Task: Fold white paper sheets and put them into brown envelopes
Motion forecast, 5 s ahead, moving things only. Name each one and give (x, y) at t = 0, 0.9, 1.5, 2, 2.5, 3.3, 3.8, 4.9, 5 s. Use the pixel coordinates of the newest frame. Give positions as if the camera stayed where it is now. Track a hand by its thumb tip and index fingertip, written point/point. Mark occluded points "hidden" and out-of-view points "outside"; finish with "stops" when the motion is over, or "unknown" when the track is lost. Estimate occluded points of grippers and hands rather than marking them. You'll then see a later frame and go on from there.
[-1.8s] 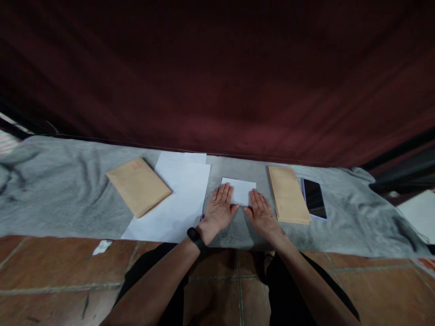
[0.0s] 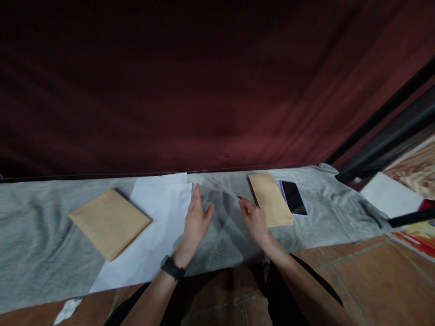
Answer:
folded white paper: (221, 188) (229, 208) (223, 210) (223, 216) stops
left hand: (211, 206)/(201, 187) (214, 213)/(216, 203) (209, 212)/(207, 197) (206, 216)/(210, 201) (212, 215)/(216, 200) (219, 222)/(211, 207) (219, 223)/(218, 206) (212, 221)/(209, 205) (211, 220)/(208, 205)
right hand: (240, 205)/(234, 200) (241, 202)/(243, 202) (238, 209)/(240, 207) (241, 212)/(239, 202) (224, 224)/(223, 209) (233, 218)/(236, 204) (232, 219)/(232, 203) (231, 217)/(234, 202) (233, 217)/(236, 202)

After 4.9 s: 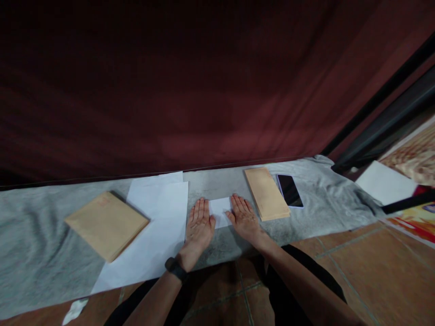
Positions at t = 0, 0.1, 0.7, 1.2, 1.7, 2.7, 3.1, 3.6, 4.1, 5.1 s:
left hand: (210, 218)/(207, 202) (209, 217)/(205, 202) (217, 220)/(217, 203) (218, 223)/(215, 206) (210, 220)/(204, 206) (213, 219)/(205, 200) (206, 214)/(205, 200) (209, 214)/(209, 212) (208, 217)/(205, 206) (198, 207)/(195, 200)
right hand: (228, 213)/(231, 198) (230, 213)/(233, 198) (234, 213)/(235, 199) (229, 218)/(229, 203) (235, 214)/(235, 200) (229, 209)/(226, 200) (230, 207)/(226, 207) (236, 206)/(231, 202) (236, 207)/(234, 190) (231, 220)/(222, 214)

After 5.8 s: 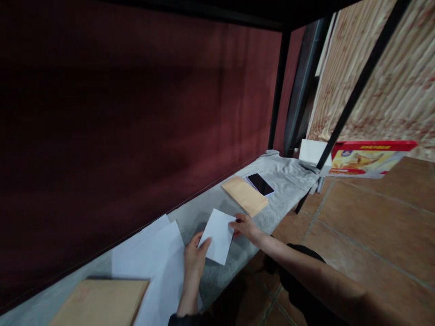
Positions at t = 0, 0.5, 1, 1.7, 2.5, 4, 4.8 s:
right hand: (228, 224)/(231, 222) (233, 225)/(230, 222) (235, 220)/(230, 216) (221, 232)/(216, 222) (229, 227)/(226, 214) stops

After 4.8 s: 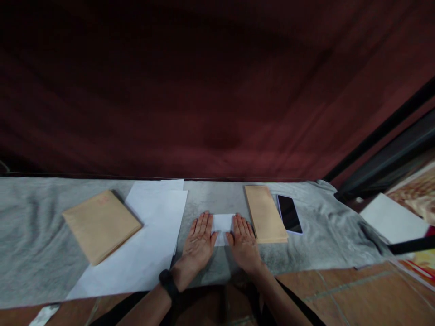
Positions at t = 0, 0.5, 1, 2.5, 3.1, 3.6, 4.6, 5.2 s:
folded white paper: (222, 228) (220, 228) (221, 227) (222, 227) (227, 220) (229, 217) (222, 218) (222, 222)
left hand: (214, 234)/(211, 216) (218, 235)/(210, 216) (218, 235)/(219, 217) (214, 227)/(211, 210) (209, 229)/(219, 228) (207, 227)/(218, 227) (207, 219)/(202, 201) (207, 223)/(212, 207)
right hand: (229, 234)/(233, 218) (236, 229)/(235, 218) (230, 231)/(229, 214) (233, 226)/(230, 226) (238, 229)/(234, 217) (244, 227)/(238, 213) (241, 218)/(235, 215) (224, 233)/(223, 216)

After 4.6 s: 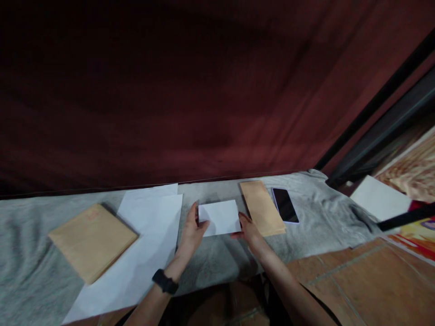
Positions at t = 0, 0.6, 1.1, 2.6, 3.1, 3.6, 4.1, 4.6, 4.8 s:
folded white paper: (220, 218) (220, 222) (222, 221) (218, 208) (222, 222) stops
left hand: (205, 221)/(198, 203) (205, 225)/(209, 208) (225, 232)/(222, 216) (206, 224)/(211, 206) (209, 242)/(218, 228) (228, 232)/(223, 215) (214, 230)/(210, 215) (227, 243)/(228, 224) (224, 244)/(223, 226)
right hand: (238, 216)/(233, 213) (224, 233)/(221, 216) (230, 230)/(226, 215) (236, 219)/(228, 219) (233, 229)/(225, 222) (228, 233)/(222, 217) (230, 230)/(233, 214) (235, 237)/(233, 220) (236, 240)/(234, 222)

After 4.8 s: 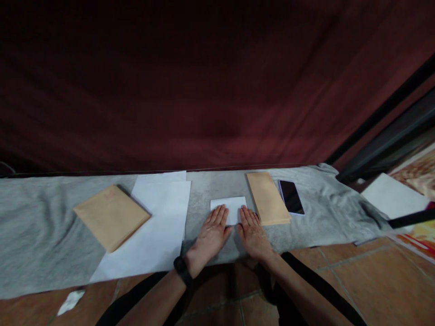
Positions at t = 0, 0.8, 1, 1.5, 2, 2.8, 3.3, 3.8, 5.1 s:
left hand: (229, 228)/(229, 212) (223, 219)/(226, 211) (226, 214)/(226, 200) (221, 210)/(218, 197) (216, 201)/(217, 197) (225, 209)/(223, 198) (225, 221)/(223, 206) (224, 223)/(218, 206) (227, 217)/(227, 202)
right hand: (241, 225)/(239, 209) (235, 221)/(231, 209) (233, 219)/(231, 207) (232, 213)/(238, 200) (232, 213)/(237, 200) (230, 219)/(227, 206) (236, 220)/(238, 204) (236, 230)/(242, 211) (236, 223)/(239, 210)

